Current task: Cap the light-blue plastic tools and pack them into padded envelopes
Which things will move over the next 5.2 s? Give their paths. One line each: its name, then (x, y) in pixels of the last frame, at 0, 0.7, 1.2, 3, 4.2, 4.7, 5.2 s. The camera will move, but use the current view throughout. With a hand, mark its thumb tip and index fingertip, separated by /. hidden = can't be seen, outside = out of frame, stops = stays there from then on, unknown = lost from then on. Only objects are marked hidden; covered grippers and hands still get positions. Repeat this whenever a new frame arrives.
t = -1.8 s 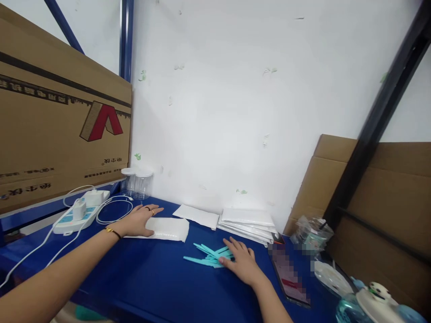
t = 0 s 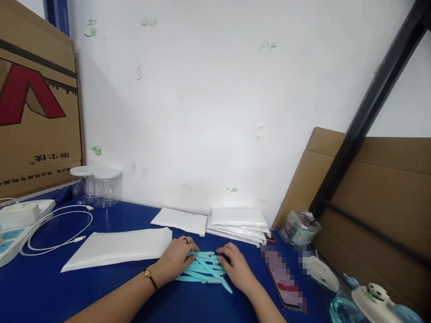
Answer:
left hand: (195, 255)/(199, 254) (199, 250)/(199, 253) (199, 244)/(198, 249) unknown
right hand: (221, 257)/(215, 253) (213, 258)/(212, 247) (222, 251)/(218, 252) (228, 248)/(229, 248) (219, 277)/(221, 272) (230, 256)/(231, 256) (222, 275)/(223, 274)

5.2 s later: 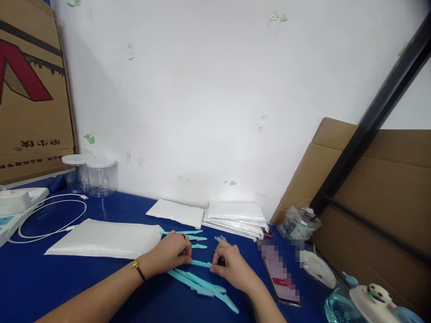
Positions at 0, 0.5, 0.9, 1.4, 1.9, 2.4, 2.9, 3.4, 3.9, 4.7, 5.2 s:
light-blue plastic tool: hidden hidden hidden hidden hidden hidden (172, 291) (172, 291) (193, 271) (191, 246) (191, 253)
left hand: (192, 258)/(187, 260) (195, 275)/(194, 268) (189, 248)/(187, 251) (180, 234)/(177, 234) (190, 264)/(189, 259) (182, 233)/(180, 237) (188, 281)/(185, 276) (185, 257)/(181, 246) (188, 271)/(188, 271) (191, 245)/(190, 257) (193, 252)/(192, 263)
right hand: (215, 268)/(216, 267) (222, 251)/(222, 255) (222, 255)/(223, 261) (226, 257)/(227, 253) (217, 269)/(218, 267) (224, 251)/(226, 252) (206, 290)/(210, 287) (219, 254)/(217, 254) (204, 274)/(204, 272) (220, 242)/(219, 242) (217, 244)/(215, 246)

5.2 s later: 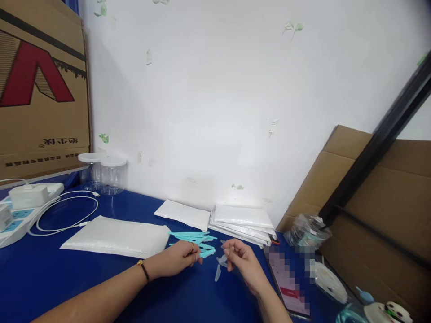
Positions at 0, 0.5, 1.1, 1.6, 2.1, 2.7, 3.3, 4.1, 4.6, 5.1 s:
light-blue plastic tool: (201, 256) (201, 257) (203, 268) (191, 285) stops
light-blue plastic tool: hidden hidden hidden hidden (194, 245) (200, 244) (201, 264) (194, 279) stops
clear plastic cap: (224, 246) (220, 255) (212, 266) (212, 287) stops
clear plastic cap: (218, 273) (218, 273) (218, 273) (218, 273) (219, 262) (226, 244) (216, 265) (214, 279) stops
left hand: (202, 255)/(200, 266) (202, 256)/(197, 269) (203, 269)/(198, 279) (190, 247)/(191, 242) (191, 238)/(188, 245) (199, 241)/(193, 251) (200, 261)/(197, 268) (189, 254)/(189, 257) (189, 257)/(190, 258) (194, 257)/(196, 255)
right hand: (226, 248)/(223, 250) (225, 250)/(224, 256) (215, 263)/(215, 269) (226, 270)/(220, 266) (226, 276)/(220, 274) (231, 245)/(233, 247) (219, 269)/(221, 269) (225, 269)/(224, 269) (224, 268)/(223, 268) (228, 259)/(226, 261)

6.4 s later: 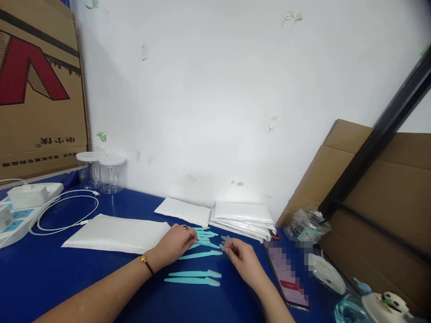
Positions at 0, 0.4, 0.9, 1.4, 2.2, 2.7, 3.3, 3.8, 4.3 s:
light-blue plastic tool: (201, 243) (204, 262) (204, 266) stops
light-blue plastic tool: hidden hidden hidden (200, 242) (201, 245) (202, 249) (202, 246) (203, 255) (203, 255)
clear plastic cap: (223, 248) (218, 265) (222, 268) (222, 268) (222, 268) (222, 268) (222, 268) hidden hidden
clear plastic cap: hidden hidden hidden (223, 247) (221, 245) (214, 249) (220, 245) (218, 262) (218, 262)
left hand: (195, 239)/(193, 246) (200, 257)/(197, 261) (191, 247)/(190, 247) (196, 243)/(192, 246) (199, 245)/(194, 246) (201, 247)/(196, 249) (200, 246)/(194, 248) (197, 250)/(196, 249) (192, 235)/(188, 241)
right hand: (227, 248)/(226, 254) (221, 264)/(220, 268) (233, 251)/(231, 252) (229, 250)/(227, 251) (226, 248)/(225, 249) (222, 250)/(221, 250) (226, 248)/(225, 250) (227, 253)/(225, 254) (237, 251)/(235, 254)

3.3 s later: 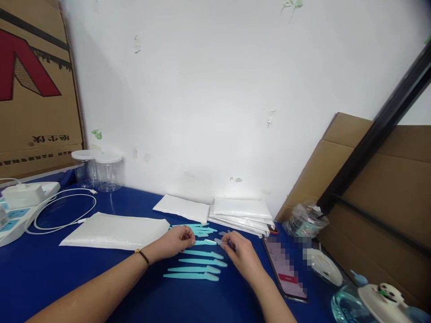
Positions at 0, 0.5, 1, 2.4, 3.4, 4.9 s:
light-blue plastic tool: (200, 242) (202, 251) (202, 251) hidden hidden hidden
light-blue plastic tool: hidden hidden hidden (193, 232) (197, 232) (201, 247)
clear plastic cap: (219, 241) (217, 258) (217, 258) hidden hidden hidden
left hand: (198, 242)/(192, 244) (196, 246)/(194, 246) (190, 232)/(187, 237) (188, 234)/(189, 233) (187, 227)/(185, 233) (191, 243)/(192, 247)
right hand: (224, 244)/(223, 246) (226, 249)/(223, 249) (236, 247)/(233, 250) (230, 243)/(225, 242) (227, 240)/(226, 244) (237, 244)/(235, 246)

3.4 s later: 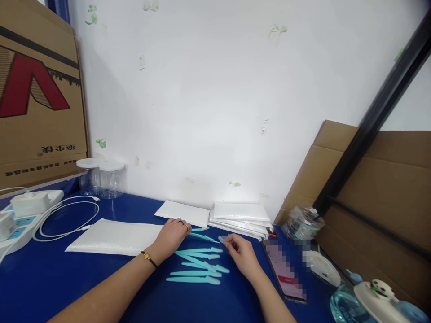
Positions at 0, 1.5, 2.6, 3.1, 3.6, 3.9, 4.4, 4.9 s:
light-blue plastic tool: (198, 236) (202, 250) hidden hidden hidden hidden hidden hidden
light-blue plastic tool: hidden (200, 241) (201, 238) (203, 242) (202, 239) (203, 241) (203, 251) (200, 257)
clear plastic cap: hidden (232, 243) (224, 240) (217, 246) (224, 240) (221, 242) (215, 254) (217, 261)
left hand: (188, 231)/(187, 237) (193, 246)/(193, 251) (196, 231)/(186, 246) (200, 235)/(189, 250) (198, 232)/(188, 248) (199, 234)/(188, 250) (201, 241)/(190, 254) (185, 235)/(188, 237)
right hand: (227, 243)/(227, 247) (238, 247)/(235, 249) (231, 241)/(229, 242) (224, 248)/(221, 249) (232, 243)/(230, 243) (229, 244)/(227, 244) (222, 258)/(221, 260) (227, 248)/(223, 251)

